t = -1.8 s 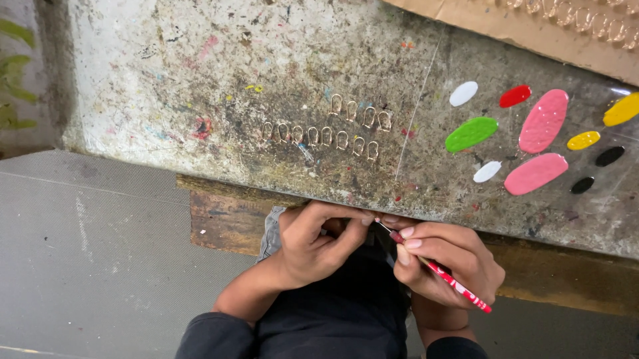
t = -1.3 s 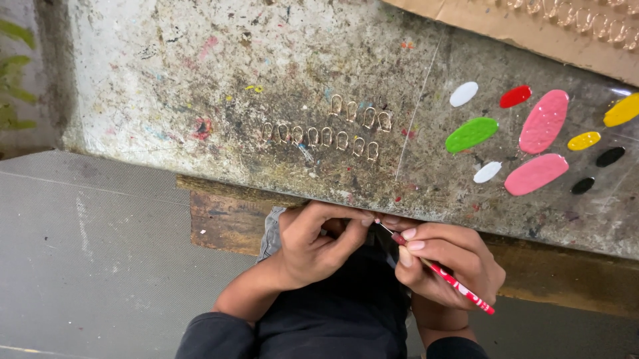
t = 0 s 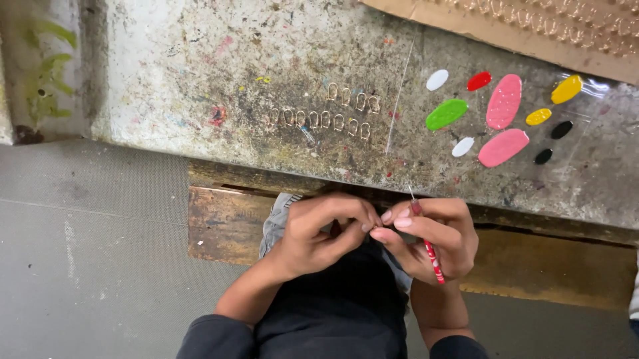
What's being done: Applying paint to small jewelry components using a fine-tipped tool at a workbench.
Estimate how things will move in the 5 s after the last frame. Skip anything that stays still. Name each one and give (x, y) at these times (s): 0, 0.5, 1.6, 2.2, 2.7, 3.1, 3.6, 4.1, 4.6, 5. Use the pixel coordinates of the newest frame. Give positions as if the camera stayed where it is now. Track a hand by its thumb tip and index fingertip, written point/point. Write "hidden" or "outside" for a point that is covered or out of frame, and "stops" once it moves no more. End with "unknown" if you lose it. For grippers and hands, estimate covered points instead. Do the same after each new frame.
red fine-tipped paint tool: (427, 242) (449, 256) (537, 94) (525, 89) (481, 228) (463, 231) (456, 226) stops
small gold jewelry piece: (372, 227) (364, 218) (361, 206) (358, 206) (373, 196) (376, 184) stops
left hand: (376, 215)/(376, 221) (361, 211)/(360, 211) (353, 207)/(352, 205) (355, 203)/(350, 198) (367, 197)/(359, 196) (365, 183)/(359, 183) (368, 181)/(360, 179) stops
right hand: (378, 227)/(401, 221) (409, 236)/(435, 240) (481, 84)/(502, 71) (471, 81)/(491, 72) (423, 211)/(435, 217) (411, 203)/(425, 206) (405, 208)/(415, 206) stops

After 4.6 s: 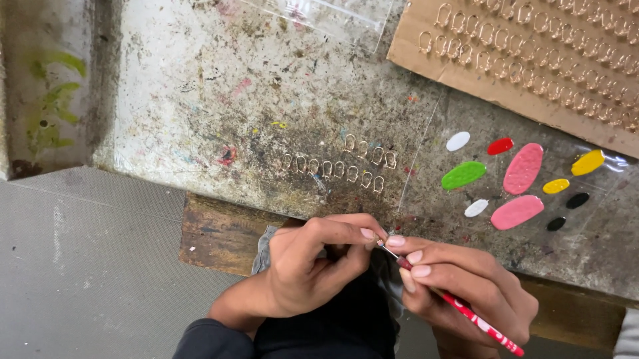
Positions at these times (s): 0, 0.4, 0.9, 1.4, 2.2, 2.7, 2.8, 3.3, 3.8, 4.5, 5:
red fine-tipped paint tool: (456, 304) (456, 303) (455, 304) (451, 304) (451, 303) (456, 305) (465, 309) (577, 220) (581, 223) (461, 307) (453, 303)
right hand: (404, 276)/(420, 273) (405, 273)/(418, 272) (405, 277)/(418, 274) (401, 274)/(415, 274) (401, 276)/(416, 273) (401, 275)/(421, 273) (415, 278)/(432, 277) (503, 169)/(531, 181) (499, 175)/(527, 179) (412, 270)/(424, 272) (404, 272)/(413, 269)

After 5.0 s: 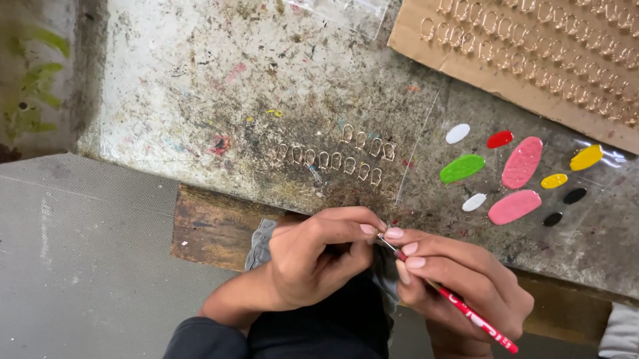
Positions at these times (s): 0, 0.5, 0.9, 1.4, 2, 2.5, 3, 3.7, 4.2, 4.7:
red fine-tipped paint tool: (452, 298) (451, 299) (450, 298) (449, 297) (448, 297) (581, 297) (570, 199) (470, 303) (469, 302) (464, 299)
right hand: (403, 267)/(411, 263) (400, 266)/(412, 265) (400, 263)/(409, 264) (401, 265)/(413, 265) (399, 264)/(408, 265) (511, 220)/(526, 241) (493, 158)/(514, 162) (409, 254)/(429, 267) (413, 260)/(428, 266) (409, 257)/(420, 264)

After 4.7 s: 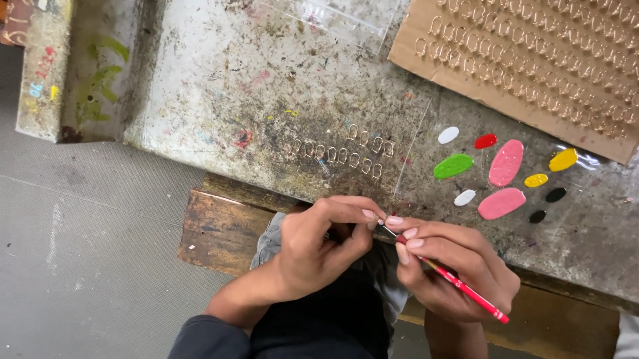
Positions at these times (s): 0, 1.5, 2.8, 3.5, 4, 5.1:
red fine-tipped paint tool: (448, 275) (442, 273) (439, 273) (439, 274) (440, 274) (462, 286)
right hand: (401, 239)/(411, 245) (398, 237)/(409, 245) (396, 239)/(406, 245) (396, 242)/(406, 246) (397, 238)/(408, 245) (416, 253)/(430, 253)

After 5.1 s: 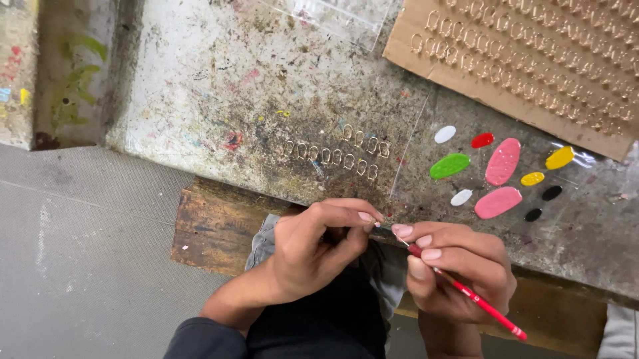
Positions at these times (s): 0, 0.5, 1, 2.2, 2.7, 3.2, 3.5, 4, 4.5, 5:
red fine-tipped paint tool: (463, 289) (549, 286) outside outside (612, 294) (617, 299) (617, 300) (619, 305) outside outside
small gold jewelry piece: (376, 223) (379, 227) (372, 225) (374, 225) (347, 219) (342, 130) (344, 131) (346, 129) hidden hidden
left hand: (367, 223)/(361, 223) (368, 224)/(366, 228) (365, 217)/(362, 218) (367, 217)/(366, 221) (331, 214)/(342, 217) (338, 122)/(343, 126) (333, 123)/(342, 128) (339, 118)/(341, 125) (419, 178)/(388, 156) (550, 199)/outside
right hand: (417, 256)/(431, 256) (548, 302)/(562, 272) outside outside (638, 287)/(609, 292) outside/(613, 301) outside/(615, 306) outside/(615, 307) (638, 304)/outside outside

